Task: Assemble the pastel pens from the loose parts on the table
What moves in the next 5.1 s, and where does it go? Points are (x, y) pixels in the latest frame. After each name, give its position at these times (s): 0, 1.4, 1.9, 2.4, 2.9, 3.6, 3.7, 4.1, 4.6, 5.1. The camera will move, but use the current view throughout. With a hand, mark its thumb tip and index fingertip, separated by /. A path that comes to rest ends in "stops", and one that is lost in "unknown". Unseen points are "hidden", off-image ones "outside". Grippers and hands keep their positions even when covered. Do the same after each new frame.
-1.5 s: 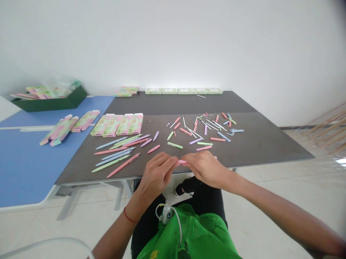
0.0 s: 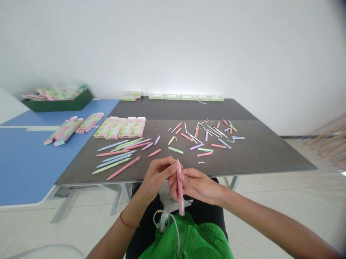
pink pen front barrel: (179, 170) (175, 169) (176, 168) (175, 168) (176, 169) (170, 153) (165, 145) (159, 146) (165, 153) (164, 161)
pink pen rear barrel with clip: (181, 201) (178, 196) (178, 197) (177, 197) (178, 197) (176, 194) (176, 194) (177, 194) (177, 193) (178, 191)
white ink refill: hidden hidden hidden hidden hidden (173, 170) (174, 169) (175, 168) (177, 167) (178, 165)
left hand: (180, 165)/(181, 173) (178, 165)/(180, 166) (177, 166)/(184, 167) (180, 171)/(183, 167) (177, 166)/(183, 163) (171, 145)/(172, 146) (167, 138)/(168, 140) (158, 138)/(160, 141) (164, 156)/(160, 155) (166, 162)/(167, 158)
right hand: (179, 174)/(172, 186) (175, 188)/(173, 190) (175, 190)/(173, 190) (174, 191)/(173, 190) (173, 191)/(172, 190) (172, 191)/(173, 189) (172, 191)/(173, 190) (173, 189)/(173, 188) stops

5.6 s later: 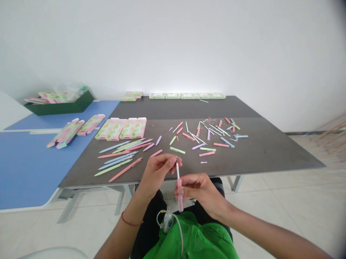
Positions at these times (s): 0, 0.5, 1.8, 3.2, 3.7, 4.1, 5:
pink pen rear barrel with clip: (180, 196) (181, 197) (210, 172) (203, 155) (205, 153) (204, 153) (222, 160)
white ink refill: (178, 170) (178, 171) (205, 163) (193, 164) (192, 162) (191, 162) (194, 166)
small pink pen plunger: hidden hidden hidden (197, 157) (186, 153) stops
left hand: (179, 158)/(182, 165) (179, 159)/(178, 167) (175, 169)/(177, 171) (184, 167)/(185, 168) (183, 167)/(184, 169) (183, 167)/(184, 168) (185, 171)/(186, 172)
right hand: (175, 192)/(176, 190) (178, 190)/(175, 175) (205, 168)/(201, 174) (210, 153)/(209, 158) (210, 151)/(209, 156) (207, 151)/(202, 157) (223, 160)/(220, 159)

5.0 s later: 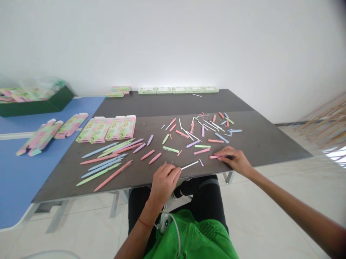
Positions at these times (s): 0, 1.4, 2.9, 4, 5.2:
white ink refill: (189, 165) (187, 164) (263, 166) (231, 164) (211, 172)
small metal spring: hidden hidden hidden (216, 164) (201, 172)
left hand: (179, 171)/(181, 172) (153, 170)/(149, 185) (207, 127)/(208, 125) (212, 164)/(215, 166) (205, 177)/(208, 168)
right hand: (218, 157)/(215, 156) (204, 166)/(210, 173) (257, 165)/(254, 164) (240, 168)/(230, 165) (219, 176)/(213, 176)

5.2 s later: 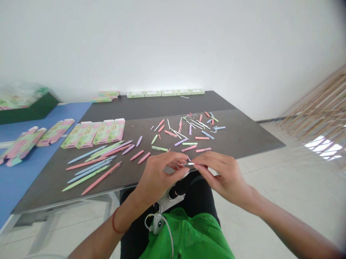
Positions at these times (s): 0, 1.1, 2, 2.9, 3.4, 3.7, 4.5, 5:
pink pen front barrel: (144, 158) (150, 161) (155, 171) (159, 170) (159, 170) (164, 168) stops
white ink refill: (190, 164) (179, 160) (167, 168) hidden hidden (175, 163) (171, 168) (173, 169)
small metal spring: (183, 165) (171, 160) hidden hidden hidden hidden hidden hidden
left hand: (187, 170)/(189, 161) (145, 163)/(146, 162) (150, 174)/(152, 171) (161, 173)/(162, 171) (160, 173)/(162, 171) (165, 170)/(164, 172) (165, 172)/(166, 172) (167, 171)/(170, 162)
right hand: (197, 166)/(191, 166) (180, 161)/(178, 163) (175, 167)/(166, 171) (167, 160)/(161, 159) (168, 162)/(165, 160) (167, 167)/(171, 156) (206, 149)/(204, 150) (202, 150)/(199, 151)

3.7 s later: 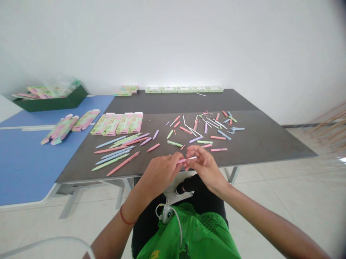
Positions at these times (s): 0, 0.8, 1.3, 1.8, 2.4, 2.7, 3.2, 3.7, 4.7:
white ink refill: (192, 158) (184, 163) (186, 164) stops
left hand: (181, 164)/(180, 165) (179, 166)/(179, 166) (180, 165)/(183, 157) (185, 171)/(184, 177) (186, 168)/(182, 179) (186, 168)/(185, 179) stops
right hand: (185, 160)/(188, 150) (222, 148)/(219, 149) (217, 149)/(213, 150) (228, 151)/(228, 156) (230, 155)/(239, 160) (231, 157)/(238, 163) stops

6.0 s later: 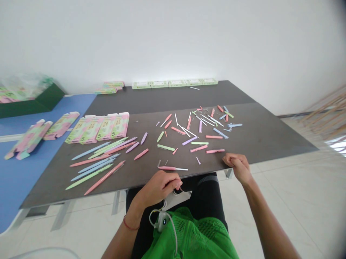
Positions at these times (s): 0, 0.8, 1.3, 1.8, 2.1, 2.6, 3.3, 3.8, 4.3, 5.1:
right hand: (227, 160)/(234, 167) (227, 161)/(233, 167) (227, 160)/(233, 167) (227, 160)/(233, 167) (227, 160)/(233, 167) (227, 160)/(233, 167) (220, 162)/(225, 170) (215, 158)/(225, 163) stops

